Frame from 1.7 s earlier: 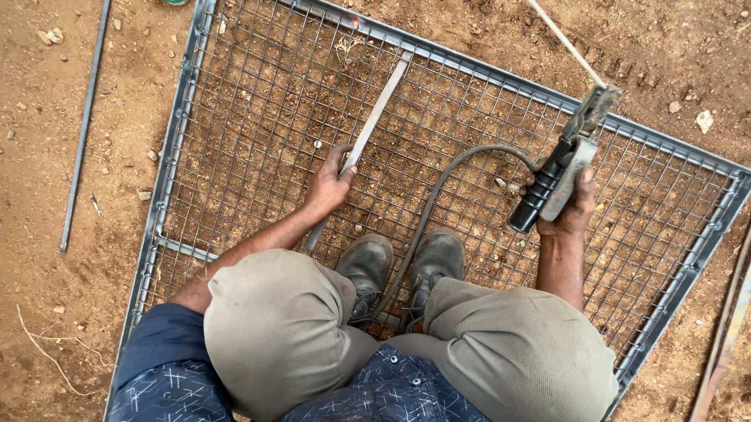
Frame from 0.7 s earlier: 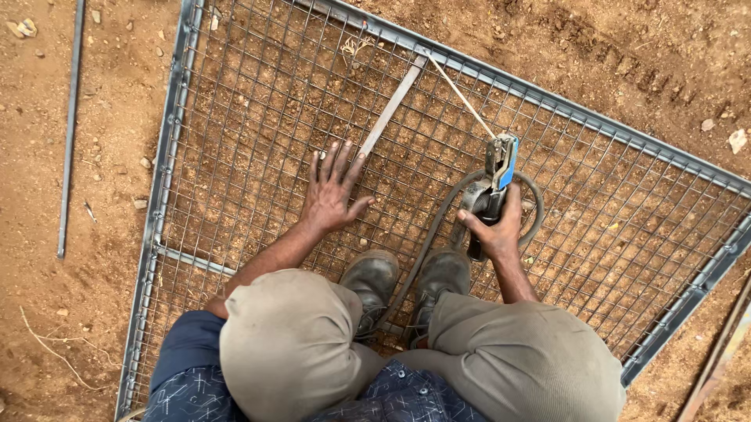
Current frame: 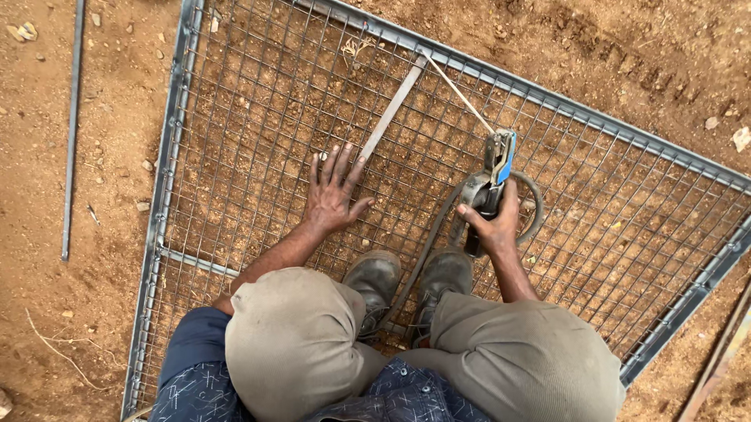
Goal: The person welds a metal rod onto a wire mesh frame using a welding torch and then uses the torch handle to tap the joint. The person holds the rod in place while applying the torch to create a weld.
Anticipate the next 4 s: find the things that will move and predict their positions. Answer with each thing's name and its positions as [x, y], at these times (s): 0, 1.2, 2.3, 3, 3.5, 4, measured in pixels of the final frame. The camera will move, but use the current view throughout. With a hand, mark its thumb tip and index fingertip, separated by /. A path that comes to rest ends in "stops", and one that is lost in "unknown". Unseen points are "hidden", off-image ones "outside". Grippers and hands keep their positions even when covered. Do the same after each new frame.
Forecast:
flat metal bar: [363, 158] [365, 155] [338, 161] [340, 129] [331, 147] [326, 160]
welding electrode holder with electrode and cable: [489, 190] [494, 195] [530, 217] [524, 216] [517, 211] [497, 204]
left hand: [368, 203]/[357, 160] [370, 200]/[359, 157] [339, 172]/[352, 144] [349, 141]/[363, 121] [337, 154]/[353, 131] [331, 168]/[346, 137]
right hand: [461, 206]/[493, 178] [463, 212]/[495, 184] [498, 227]/[527, 209] [496, 227]/[522, 206] [490, 225]/[515, 204] [467, 220]/[501, 192]

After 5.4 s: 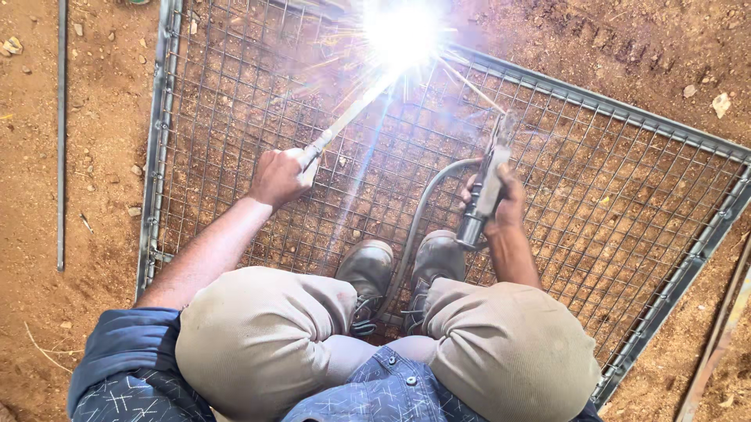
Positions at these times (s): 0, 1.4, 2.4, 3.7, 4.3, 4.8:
flat metal bar: [312, 151] [314, 149] [314, 145] [311, 149] [310, 140] [336, 137]
welding electrode holder with electrode and cable: [489, 179] [482, 169] [478, 168] [486, 169] [518, 183] [550, 204]
left hand: [318, 159]/[321, 148] [316, 162]/[327, 132] [319, 160]/[329, 128] [316, 162]/[326, 130] [313, 151]/[325, 122] [336, 155]/[350, 126]
right hand: [504, 164]/[483, 160] [462, 177]/[475, 164] [455, 179]/[478, 162] [461, 181]/[483, 163] [500, 190]/[516, 173] [532, 209]/[548, 191]

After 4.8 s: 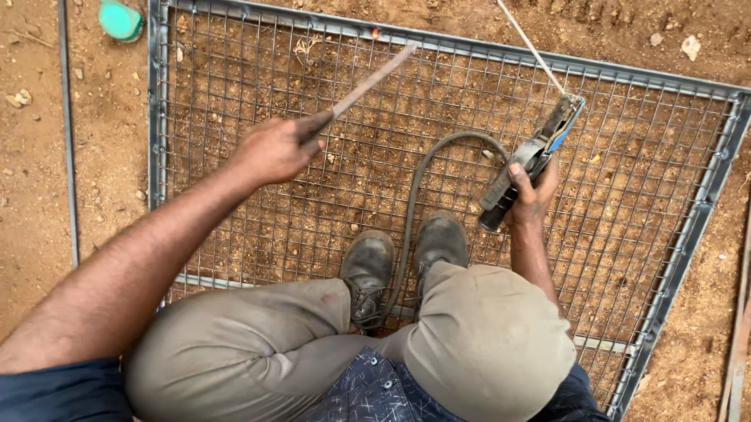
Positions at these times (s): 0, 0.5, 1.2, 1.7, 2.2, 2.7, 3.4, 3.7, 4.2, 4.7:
flat metal bar: [313, 124] [331, 128] [360, 128] [355, 110] [384, 147] [377, 143] [358, 128] [357, 130] [385, 147] [390, 152]
welding electrode holder with electrode and cable: [533, 159] [558, 165] [541, 163] [549, 160] [532, 152] [537, 161] [554, 162] [550, 163] [540, 160] [518, 158]
left hand: [316, 141]/[326, 113] [333, 145]/[333, 112] [362, 142]/[365, 118] [349, 125]/[351, 107] [379, 170]/[383, 139] [374, 162]/[380, 134] [345, 149]/[357, 117] [345, 145]/[357, 123] [387, 168]/[386, 138] [386, 178]/[384, 143]
right hand: [515, 166]/[529, 149] [539, 170]/[555, 155] [528, 168]/[540, 155] [537, 166]/[544, 151] [521, 160]/[527, 146] [523, 174]/[533, 151] [542, 170]/[549, 158] [536, 171]/[545, 162] [531, 170]/[539, 150] [509, 170]/[517, 151]

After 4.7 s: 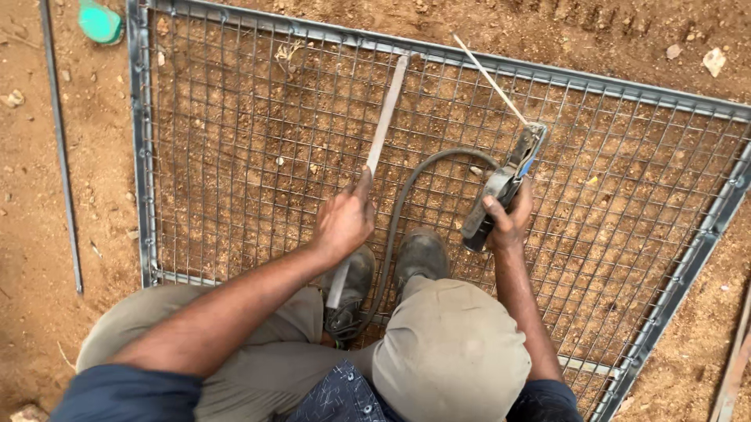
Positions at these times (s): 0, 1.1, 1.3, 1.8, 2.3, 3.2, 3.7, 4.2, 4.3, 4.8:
welding electrode holder with electrode and cable: [503, 184] [498, 177] [497, 184] [486, 184] [483, 183] [484, 177] [485, 176] [492, 176] [493, 175] [503, 180]
left hand: [363, 199]/[363, 162] [374, 200]/[373, 169] [374, 201]/[373, 172] [386, 192]/[368, 152] [395, 198]/[382, 156] [394, 197]/[382, 155] [394, 198]/[383, 156] [395, 198]/[380, 154] [397, 199]/[379, 155] [400, 204]/[375, 156]
right hand: [491, 198]/[504, 174] [486, 191]/[496, 167] [482, 194]/[495, 174] [464, 196]/[486, 174] [462, 193]/[482, 170] [468, 187]/[484, 167] [467, 186]/[485, 169] [472, 185]/[487, 163] [477, 187]/[493, 164] [491, 190]/[503, 167]

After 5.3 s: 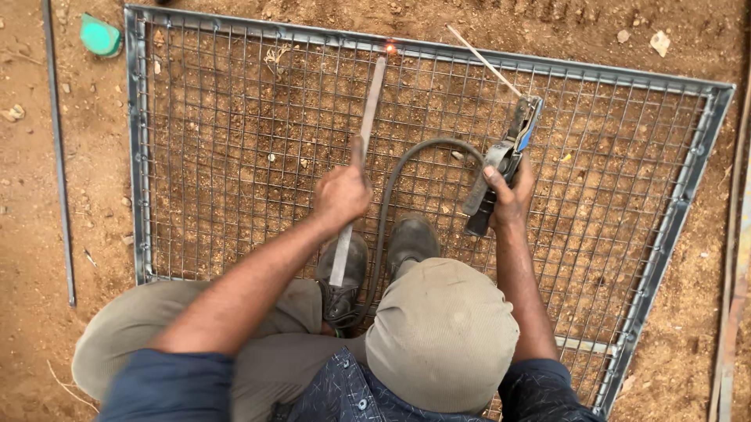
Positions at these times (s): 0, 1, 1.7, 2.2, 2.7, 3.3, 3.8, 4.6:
flat metal bar: [359, 164] [404, 164] [392, 136] [390, 151] [415, 163] stops
welding electrode holder with electrode and cable: [503, 163] [521, 174] [526, 168] [519, 168] [531, 167] [516, 177] [495, 174] [503, 163]
left hand: [360, 179]/[349, 132] [410, 179]/[401, 142] [409, 120]/[405, 118] [401, 157]/[401, 126] [425, 163]/[414, 137] [415, 176]/[408, 146] [426, 172]/[407, 132] [427, 175]/[409, 132]
right hand: [490, 169]/[502, 152] [512, 179]/[522, 165] [517, 173]/[528, 157] [508, 172]/[518, 162] [520, 173]/[528, 159] [506, 185]/[517, 166] [482, 175]/[495, 172] [491, 166]/[503, 160]

